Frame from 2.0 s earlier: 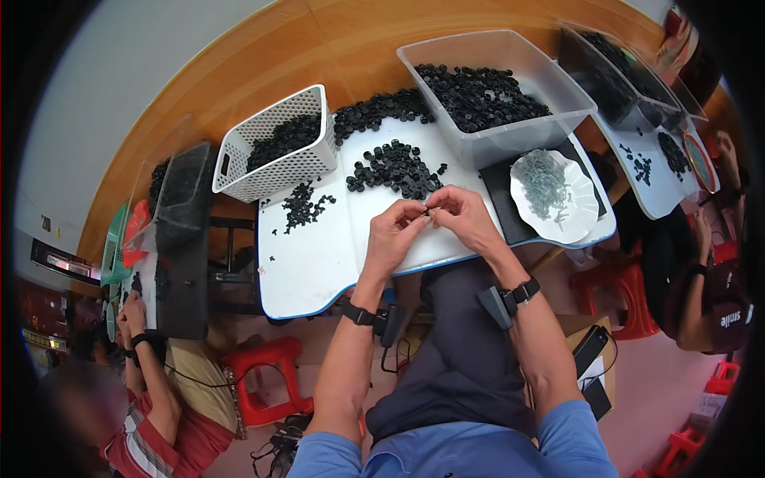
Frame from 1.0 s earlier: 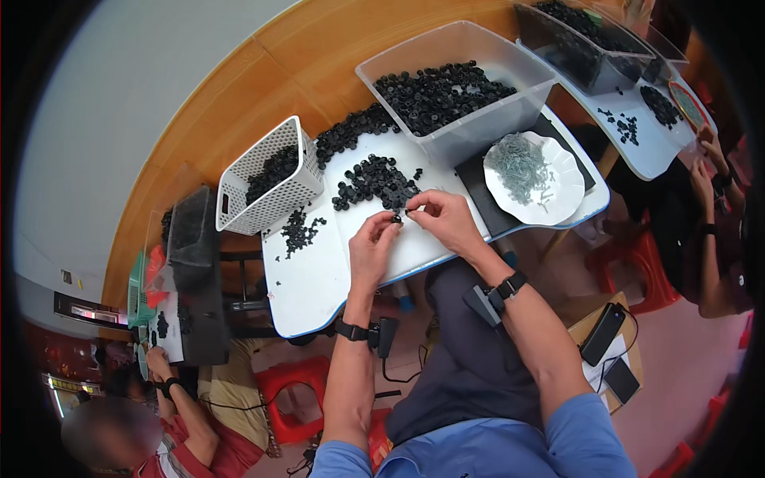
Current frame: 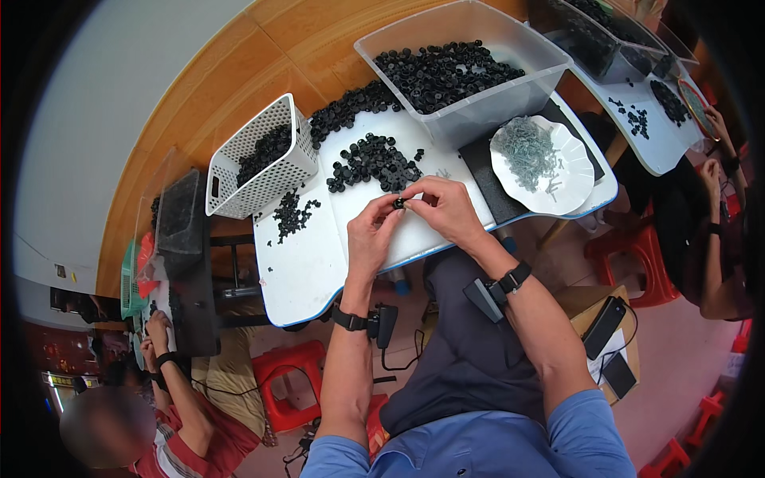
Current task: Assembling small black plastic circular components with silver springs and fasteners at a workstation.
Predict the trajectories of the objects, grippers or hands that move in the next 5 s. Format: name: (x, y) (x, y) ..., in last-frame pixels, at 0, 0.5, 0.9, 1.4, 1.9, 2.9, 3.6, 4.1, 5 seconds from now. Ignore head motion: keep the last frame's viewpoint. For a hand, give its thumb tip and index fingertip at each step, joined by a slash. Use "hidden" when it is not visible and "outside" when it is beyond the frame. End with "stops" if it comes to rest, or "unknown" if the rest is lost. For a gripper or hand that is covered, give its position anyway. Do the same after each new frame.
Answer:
left hand: (399, 211)/(396, 196) (401, 212)/(396, 198) (402, 211)/(397, 197) (406, 211)/(400, 199) (406, 207)/(404, 196) (406, 205)/(401, 194) (408, 201)/(401, 191) (371, 192)/(364, 184) (398, 198)/(384, 190)
right hand: (410, 203)/(407, 195) (409, 204)/(405, 197) (411, 202)/(405, 195) (413, 203)/(408, 198) (410, 206)/(399, 195) (450, 175)/(446, 172) (427, 180)/(425, 178) (433, 184)/(429, 181) (428, 177)/(424, 172)

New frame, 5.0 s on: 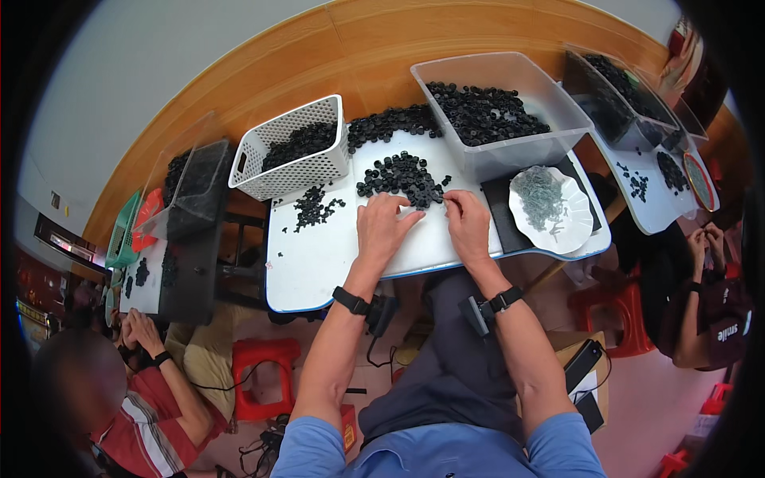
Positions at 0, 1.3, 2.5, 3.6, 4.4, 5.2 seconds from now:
black plastic round cap: hidden hidden hidden hidden (385, 209) (416, 218)
small silver spring with fastener: (443, 198) (426, 214) (425, 216) (435, 203) (434, 208) (427, 213)
left hand: (419, 215)/(407, 205) (424, 224)/(423, 211) (425, 223)/(422, 212) (352, 196)/(361, 175) (383, 219)/(378, 205) (417, 227)/(411, 213)
right hand: (450, 202)/(447, 196) (433, 220)/(432, 214) (430, 218)/(430, 214) (441, 210)/(437, 202) (439, 213)/(435, 204) (433, 216)/(430, 208)

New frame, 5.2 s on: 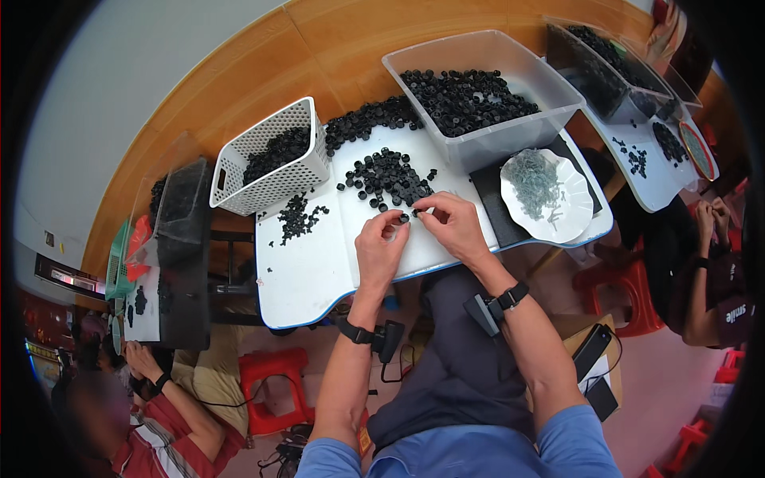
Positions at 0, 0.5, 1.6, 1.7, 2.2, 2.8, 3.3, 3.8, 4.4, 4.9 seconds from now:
right hand: (422, 214)/(418, 206) (420, 220)/(413, 210) (420, 219)/(416, 212) (420, 218)/(416, 212) (419, 219)/(416, 215) (418, 224)/(413, 212) (453, 190)/(453, 186) (472, 190)/(466, 186) (468, 191)/(465, 190) (466, 202)/(460, 201)

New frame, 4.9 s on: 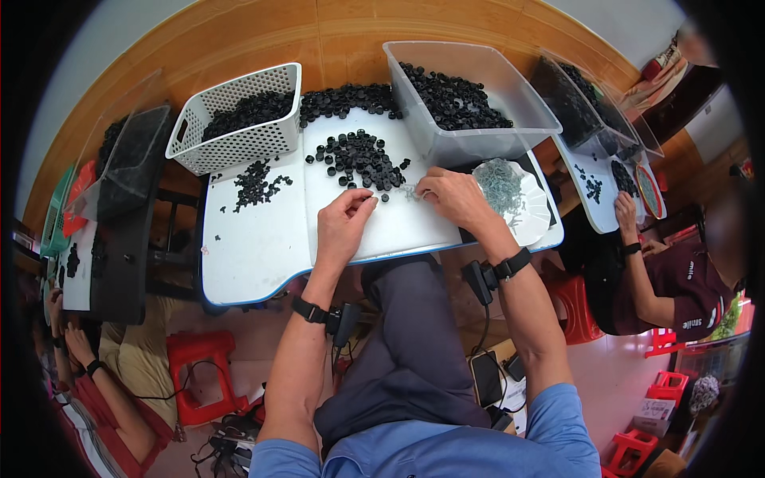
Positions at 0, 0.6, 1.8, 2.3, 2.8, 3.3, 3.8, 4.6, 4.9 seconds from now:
small silver spring with fastener: hidden hidden (415, 182) (397, 190) (386, 199) stops
right hand: (431, 195)/(425, 194) (423, 183)/(422, 178) (420, 182)/(419, 178) (406, 190)/(404, 185) (396, 202)/(394, 196) (397, 202)/(395, 197) (395, 201)/(394, 196) (395, 198)/(390, 191) (394, 200)/(389, 192)

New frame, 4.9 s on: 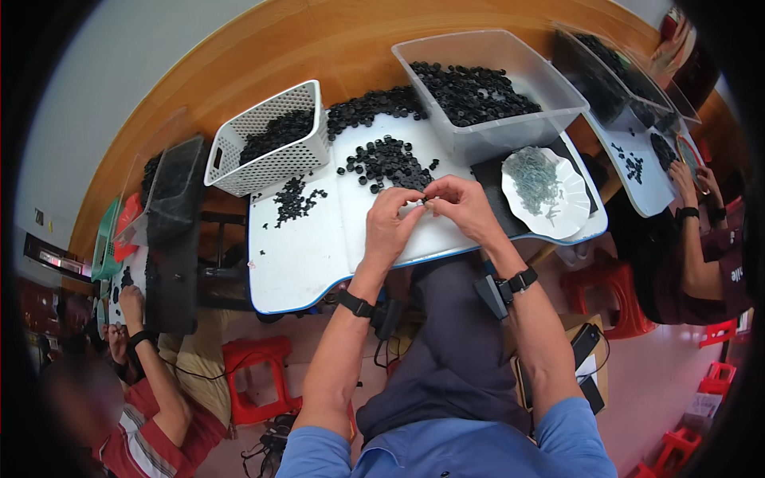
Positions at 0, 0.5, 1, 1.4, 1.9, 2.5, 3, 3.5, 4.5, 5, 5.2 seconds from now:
black plastic round cap: hidden hidden (386, 193) (400, 213) (417, 203) (418, 204) (423, 202) (423, 203) (422, 204) (418, 208) (417, 209)
left hand: (422, 206)/(421, 194) (347, 176)/(335, 165) (382, 199)/(379, 189) (404, 222)/(401, 206) (419, 211)/(415, 198) stops

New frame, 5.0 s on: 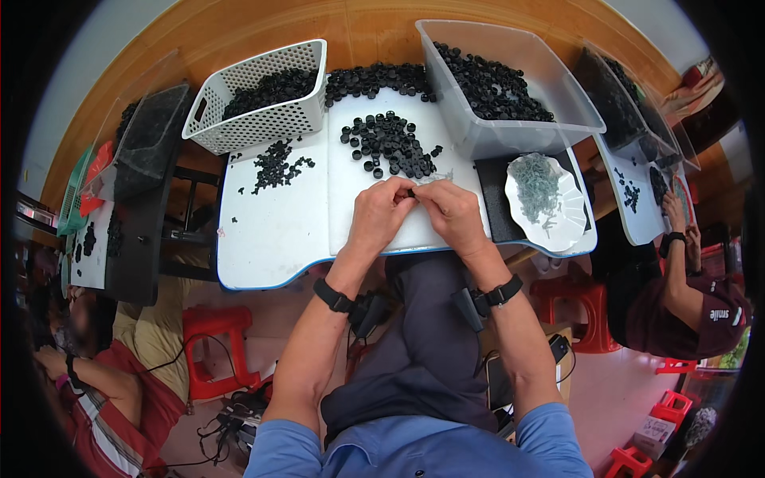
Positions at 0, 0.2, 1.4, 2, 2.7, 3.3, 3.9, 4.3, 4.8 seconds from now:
black plastic round cap: (410, 194) (409, 195) (410, 191) (401, 178) (395, 174) (391, 172) hidden hidden hidden
left hand: (413, 199)/(411, 187) (413, 199)/(411, 185) (410, 198)/(411, 189) (402, 182)/(400, 174) (399, 181)/(396, 169) (393, 180)/(389, 170) (355, 152)/(349, 138) (322, 134)/(320, 120) (374, 182)/(369, 172)
right hand: (422, 197)/(419, 191) (422, 198)/(419, 191) (434, 185)/(437, 182) (455, 183)/(454, 174) (456, 185)/(454, 179) (438, 193)/(441, 191) (456, 187)/(458, 180) (448, 183)/(450, 177) (446, 185)/(446, 178)

